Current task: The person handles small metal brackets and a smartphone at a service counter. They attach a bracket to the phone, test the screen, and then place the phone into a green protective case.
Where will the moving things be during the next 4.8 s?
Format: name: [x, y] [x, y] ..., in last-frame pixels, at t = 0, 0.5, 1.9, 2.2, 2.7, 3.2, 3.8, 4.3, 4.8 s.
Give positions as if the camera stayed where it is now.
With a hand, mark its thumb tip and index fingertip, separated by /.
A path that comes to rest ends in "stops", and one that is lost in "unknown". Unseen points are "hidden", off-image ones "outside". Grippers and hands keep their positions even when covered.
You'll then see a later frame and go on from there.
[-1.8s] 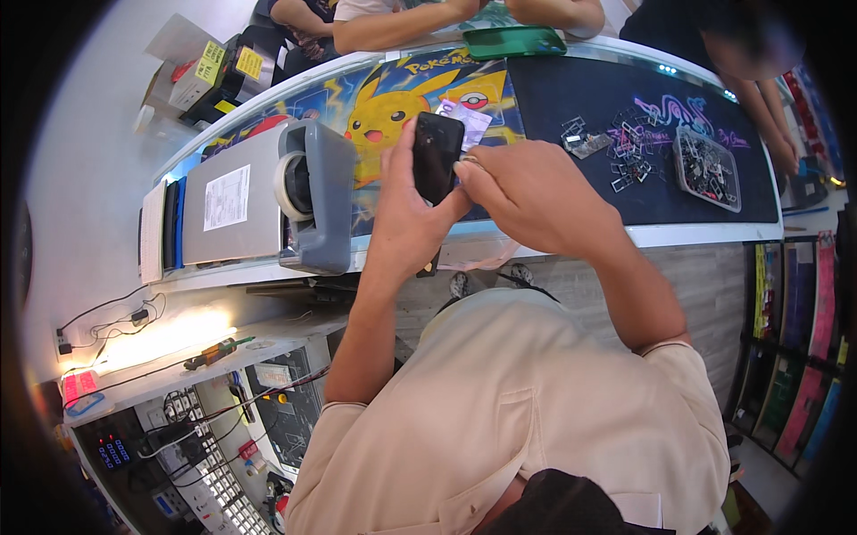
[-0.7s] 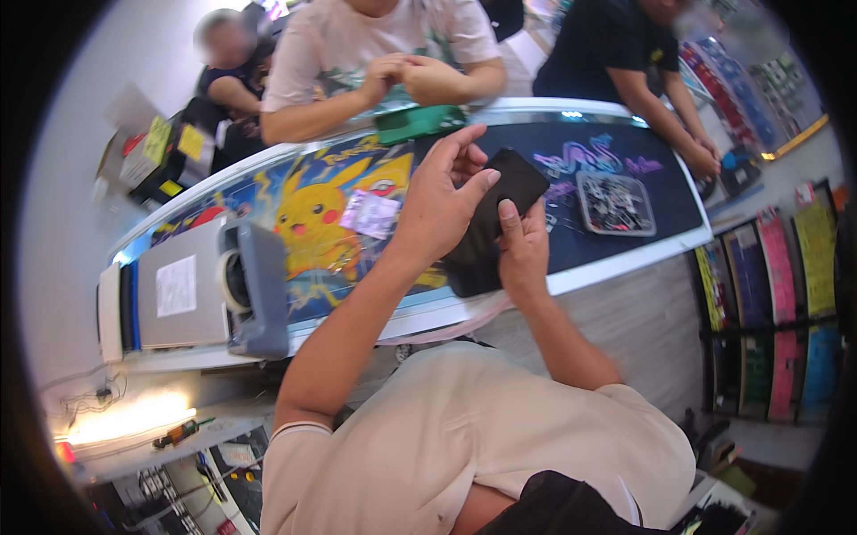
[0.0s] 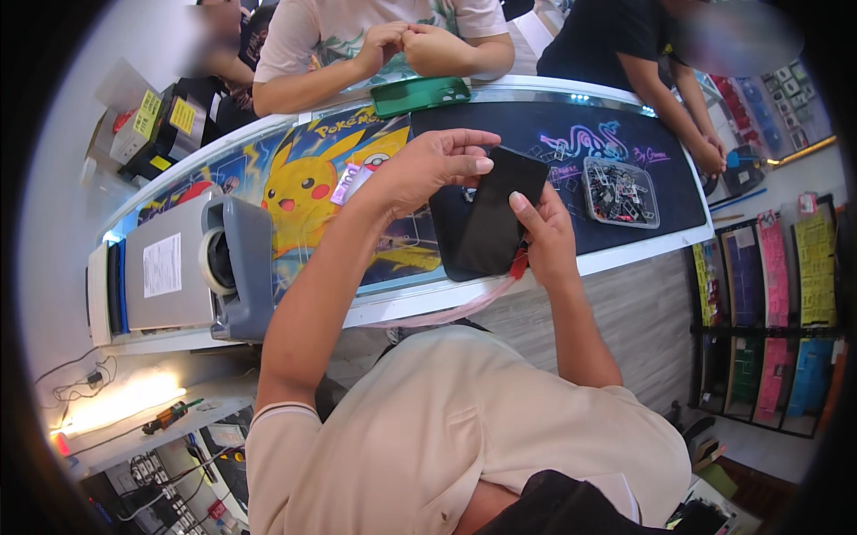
black smartphone: [502, 211] [484, 216] [465, 225] [474, 220] [476, 217] [484, 214] [523, 217] [482, 238] [458, 232]
left hand: [491, 164]/[499, 145] [448, 168]/[448, 177] [395, 167]/[409, 174] [417, 159]/[422, 170] [432, 164]/[431, 172] [436, 150]/[448, 140] [438, 161]/[454, 137] [453, 175]/[467, 181] [417, 131]/[416, 150]
right hand: [516, 194]/[509, 175] [488, 191]/[480, 178] [477, 192]/[459, 174] [487, 190]/[468, 174] [487, 190]/[473, 174] [498, 176]/[469, 165] [525, 177]/[496, 176] [490, 209]/[463, 208] [475, 208]/[452, 217]

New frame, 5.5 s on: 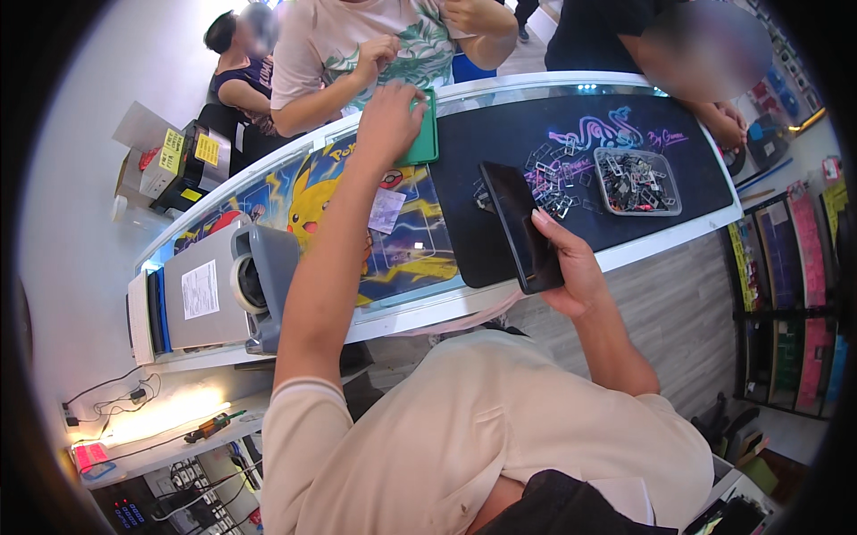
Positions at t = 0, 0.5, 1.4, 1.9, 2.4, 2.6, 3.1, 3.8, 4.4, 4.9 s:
black smartphone: [520, 226] [505, 179] [448, 157] [491, 131] [492, 153] [473, 141] [447, 173] hidden hidden hidden
green phone case: [419, 130] [423, 141] [430, 137] [481, 129] [490, 151] [472, 138] hidden hidden hidden hidden
purple banknote: [386, 210] [386, 210] [386, 210] [386, 210] [386, 210] [386, 210] [386, 210] [753, 442] [631, 514] [613, 514]
left hand: [426, 113]/[419, 106] [410, 101]/[405, 91] [400, 110]/[398, 114] [481, 187]/[467, 176] [483, 198]/[482, 196] [448, 213]/[445, 211] [380, 203]/[371, 203] [778, 377]/[782, 362] [745, 417]/[742, 415] [728, 444]/[727, 441]
right hand: [540, 221]/[515, 207] [525, 178]/[508, 154] [453, 140]/[451, 119] [516, 95]/[493, 95] [529, 151]/[505, 134] [484, 143]/[478, 120] [434, 166]/[441, 130] [748, 451]/[752, 443] [639, 518]/[639, 516] [623, 518]/[624, 519]

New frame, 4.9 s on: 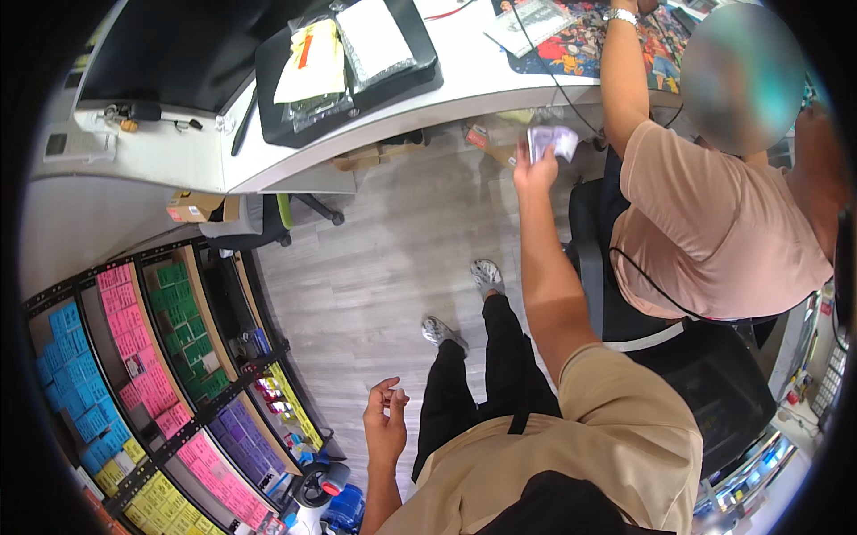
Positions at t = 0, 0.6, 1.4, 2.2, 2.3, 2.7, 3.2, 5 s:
pink lanyard with red clip: [694, 533] [694, 533] [694, 533] [694, 533] [694, 533] [694, 533] outside hidden
left hand: [400, 391]/[396, 382] [407, 336]/[406, 327] [370, 272]/[374, 271] outside outside outside outside outside
right hand: [552, 146]/[543, 135] [538, 123]/[529, 135] [540, 125]/[531, 113] [611, 496]/[609, 463] [627, 534]/[639, 510] outside outside outside

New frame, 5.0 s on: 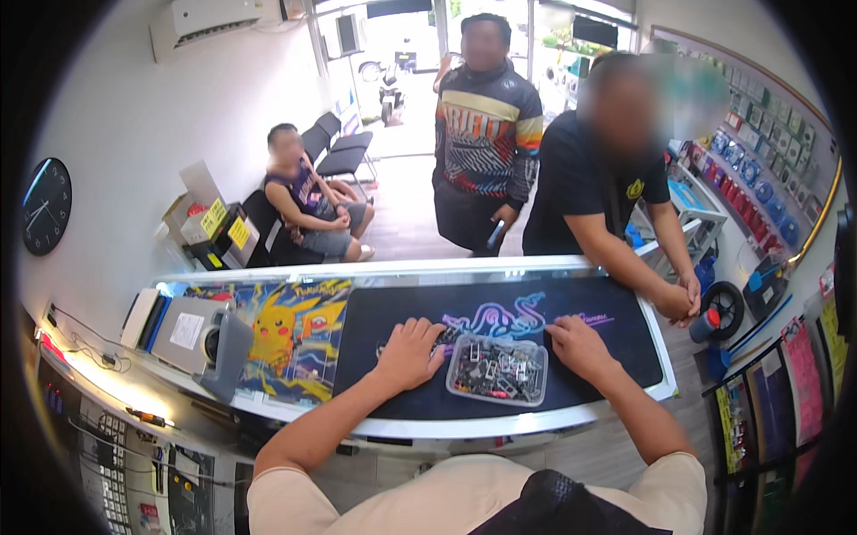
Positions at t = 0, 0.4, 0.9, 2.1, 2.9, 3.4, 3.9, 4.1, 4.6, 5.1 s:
clear plastic tub of metal parts: [498, 370] [498, 370] [498, 370] [498, 370] [498, 370] [494, 367] [531, 357] [565, 347] [564, 341] [598, 349]
bunch of small metal brackets: [418, 355] [418, 355] [425, 350] [443, 338] [419, 346] [432, 343] [440, 345] [443, 346] [450, 347] hidden
left hand: [441, 351]/[440, 331] [404, 307]/[384, 286] [437, 364]/[431, 322] [453, 336]/[436, 340] [549, 344]/[536, 345] [434, 341]/[424, 308] [450, 378]/[450, 313] [480, 381]/[487, 319] [454, 362]/[456, 326] [509, 348]/[521, 310]
right hand: [555, 340]/[549, 331] [563, 331]/[554, 320] [568, 334]/[555, 323] [566, 339]/[561, 329] [552, 343]/[547, 333] [512, 414]/[535, 339] [547, 401]/[560, 337] [578, 388]/[597, 327] [574, 382]/[601, 320] [612, 380]/[635, 330]

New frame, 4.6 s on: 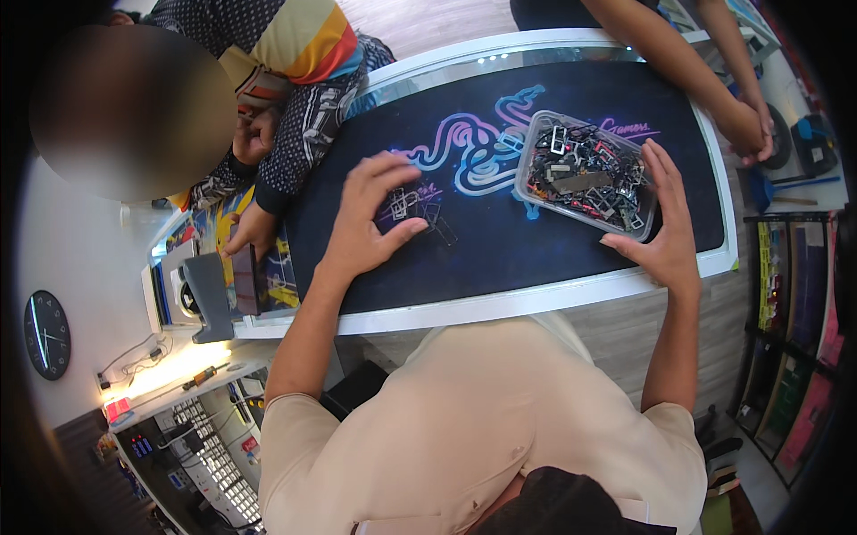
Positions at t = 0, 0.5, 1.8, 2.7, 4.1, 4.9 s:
clear plastic tub of metal parts: [587, 175] [639, 185] [561, 163] [545, 164] [555, 170] [555, 170]
bunch of small metal brackets: [412, 205] hidden [384, 208] [438, 212] [445, 216] [443, 217]
left hand: [424, 224]/[413, 173] [503, 184]/[511, 125] [378, 254]/[371, 223] [422, 234]/[407, 200] [392, 226]/[383, 221] [397, 228]/[389, 224]
right hand: [604, 240]/[643, 146] [658, 239]/[694, 167] [403, 206]/[408, 197] [488, 93]/[523, 95] [460, 225]/[457, 205] [457, 232]/[450, 211]

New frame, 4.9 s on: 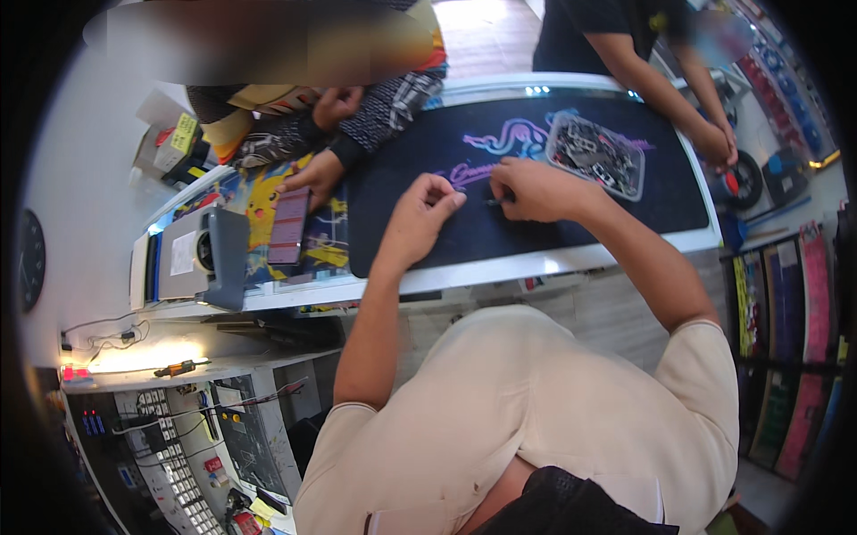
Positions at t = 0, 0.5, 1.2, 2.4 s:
bunch of small metal brackets: [497, 199] [500, 200] [582, 139] hidden
left hand: [463, 198]/[453, 197] [465, 191]/[455, 191] [563, 153]/[549, 145] [553, 140]/[532, 137]
right hand: [510, 210]/[504, 195] [507, 208]/[505, 197] [601, 139]/[607, 132] [642, 169]/[648, 184]

